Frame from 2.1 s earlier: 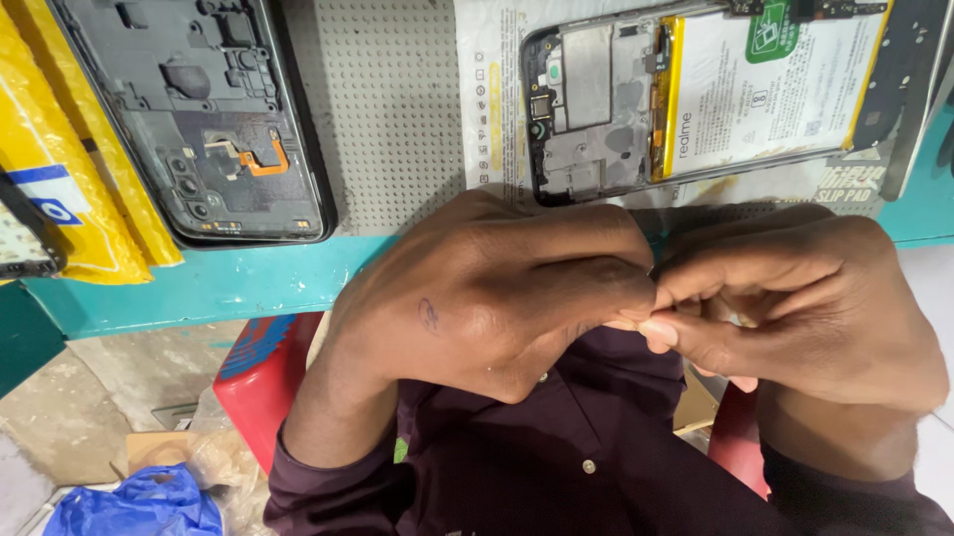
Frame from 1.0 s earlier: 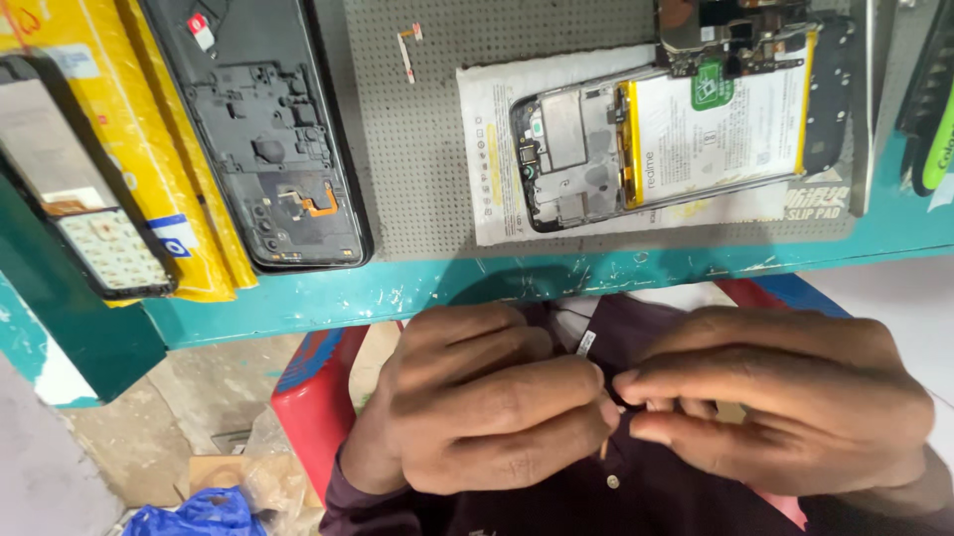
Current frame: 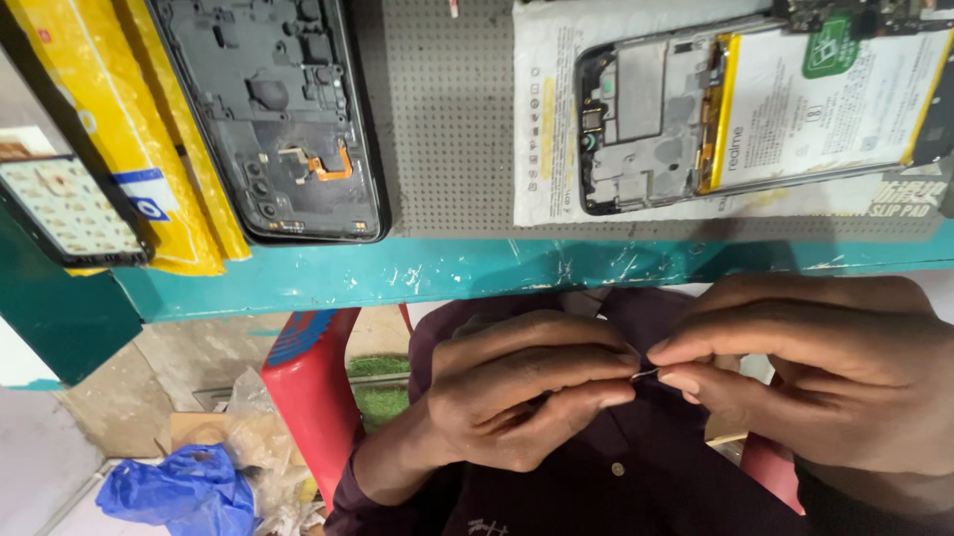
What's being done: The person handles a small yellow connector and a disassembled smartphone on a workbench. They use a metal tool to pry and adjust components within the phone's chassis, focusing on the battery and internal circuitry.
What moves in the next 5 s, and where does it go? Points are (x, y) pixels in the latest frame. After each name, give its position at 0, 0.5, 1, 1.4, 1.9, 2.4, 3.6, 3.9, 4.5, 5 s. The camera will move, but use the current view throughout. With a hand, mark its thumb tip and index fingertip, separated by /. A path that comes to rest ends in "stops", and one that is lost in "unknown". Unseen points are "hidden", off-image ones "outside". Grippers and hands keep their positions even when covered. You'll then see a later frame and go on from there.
small flex cable connector with yellow tip: (644, 374) (639, 377) (627, 358) (618, 400) (617, 410) (624, 411) (623, 402) (624, 398) (625, 395) (625, 389)
left hand: (624, 388)/(625, 358) (627, 395)/(624, 366) (627, 373)/(608, 338) (618, 400)/(597, 400) (621, 424)/(596, 408) (628, 414)/(604, 411) (623, 394)/(605, 405) (624, 381)/(610, 403) (621, 379)/(614, 398) (616, 365)/(611, 393)
right hand: (671, 380)/(656, 335) (657, 371)/(661, 327) (644, 361)/(652, 322) (647, 417)/(627, 391) (639, 422)/(618, 391) (639, 420)/(621, 390) (640, 413)/(624, 384) (639, 405)/(622, 382) (640, 399)/(624, 379) (634, 395)/(625, 372)

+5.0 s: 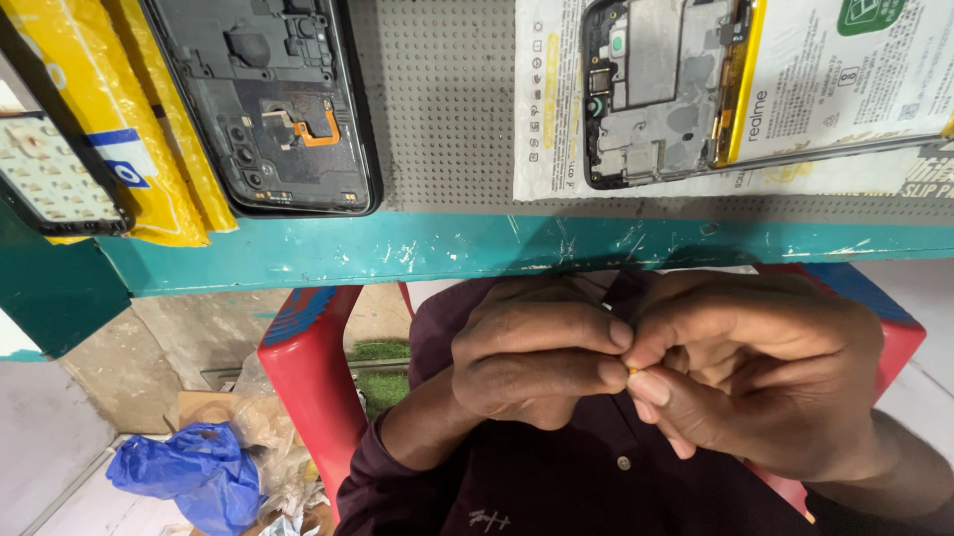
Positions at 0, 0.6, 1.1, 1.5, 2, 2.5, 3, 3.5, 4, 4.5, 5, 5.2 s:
left hand: (622, 345)/(616, 372) (624, 347)/(613, 369) (623, 346)/(611, 364) (625, 344)/(614, 366) (625, 347)/(617, 369) (622, 347)/(616, 373) (626, 352)/(611, 365) (632, 355)/(614, 363) (633, 365)/(616, 367) (635, 365)/(618, 370) (629, 361)/(618, 369) (625, 354)/(619, 367)
right hand: (640, 375)/(631, 351) (640, 366)/(642, 351) (638, 369)/(641, 348) (639, 364)/(639, 344) stops

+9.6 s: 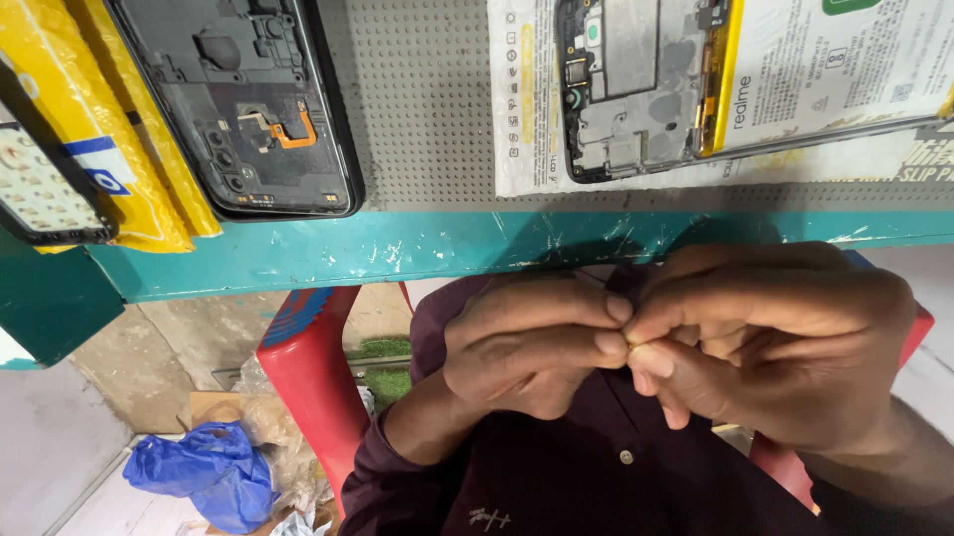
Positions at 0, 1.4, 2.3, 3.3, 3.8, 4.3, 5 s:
small flex cable connector with yellow tip: (630, 342) (662, 374) (666, 371) stops
left hand: (628, 346)/(611, 343) (668, 375)/(637, 366) (669, 364)/(646, 364) (655, 341)/(641, 360) (659, 347)/(640, 356) (658, 348)/(641, 358) (660, 341)/(647, 356)
right hand: (638, 343)/(637, 310) (676, 375)/(672, 339) (674, 367)/(671, 337) (673, 359)/(671, 333) (674, 360)/(672, 335) (670, 356)/(670, 334) (671, 359)/(677, 339)

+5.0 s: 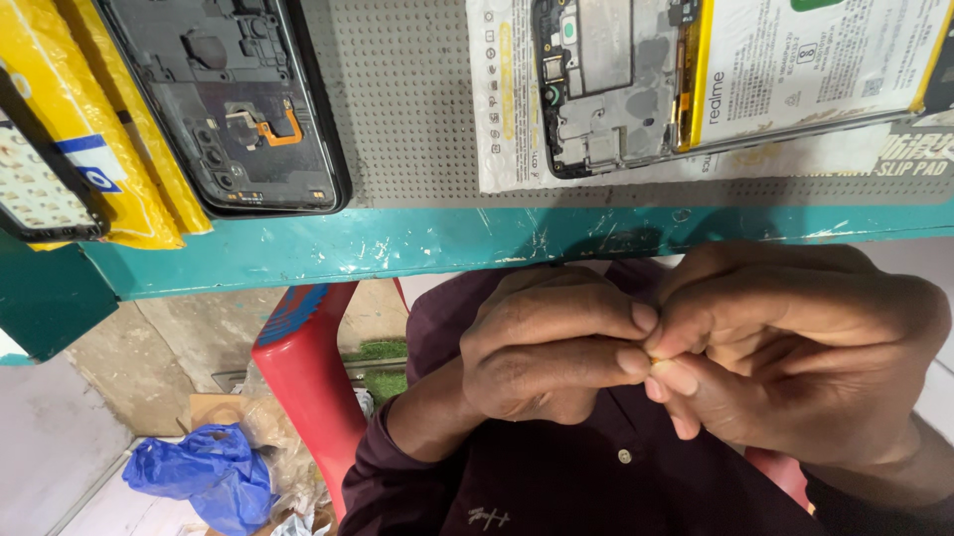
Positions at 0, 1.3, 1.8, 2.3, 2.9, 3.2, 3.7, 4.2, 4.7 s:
small flex cable connector with yellow tip: (654, 359) (654, 356) (654, 357) (656, 352) (658, 337) (652, 343) (653, 353) (656, 349) (658, 346)
left hand: (646, 334)/(631, 348) (637, 333)/(631, 350) (642, 334)/(629, 348) (641, 334)/(638, 348) (658, 340)/(639, 328) (655, 342)/(635, 331) (652, 343)/(632, 342) (655, 330)/(633, 334) (655, 330)/(640, 334)
right hand: (656, 351)/(663, 332) (652, 348)/(661, 323) (655, 355)/(667, 328) (657, 345)/(667, 319) (668, 340)/(667, 301) (665, 350)/(663, 306) (652, 355)/(652, 323) stops

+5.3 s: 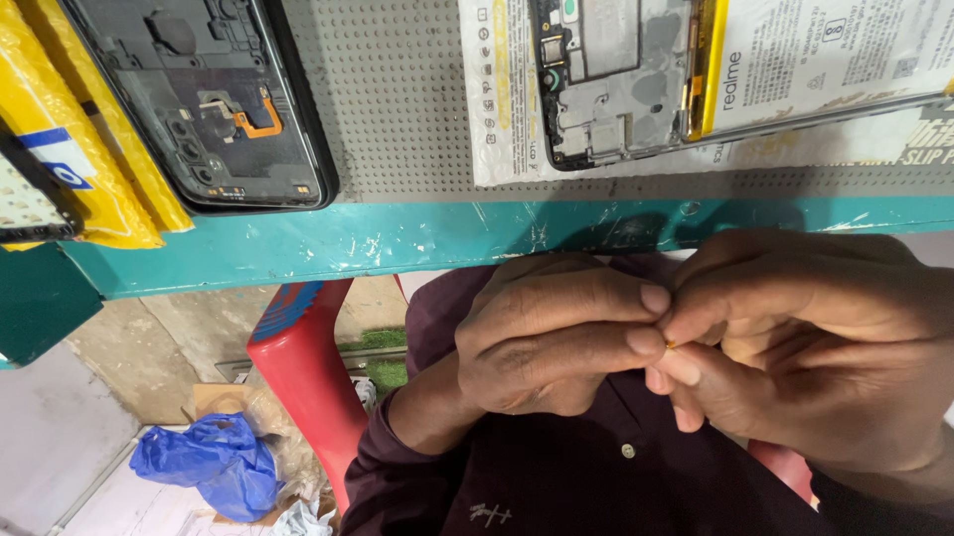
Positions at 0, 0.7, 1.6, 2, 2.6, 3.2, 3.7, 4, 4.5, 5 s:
small flex cable connector with yellow tip: (668, 344) (672, 334) (679, 320) (672, 336) (664, 346) (689, 328) (695, 317) (686, 319) (678, 324) (658, 286)
tiny white and yellow adhesive backing: hidden hidden hidden hidden hidden hidden hidden hidden (690, 324) (873, 156)
left hand: (659, 329)/(649, 332) (657, 322)/(653, 324) (687, 367)/(659, 316) (664, 350)/(648, 318) (662, 336)/(648, 318) (680, 327)/(669, 333) (697, 351)/(680, 296) (680, 340)/(676, 283) (652, 339)/(661, 291) (627, 309)/(609, 276)
right hand: (668, 351)/(671, 312) (667, 343)/(667, 314) (671, 333)/(690, 282) (665, 353)/(700, 304) (668, 363)/(686, 309) (678, 364)/(702, 307) (641, 352)/(706, 293) (663, 352)/(708, 303) (674, 347)/(716, 291) (861, 193)/(871, 191)

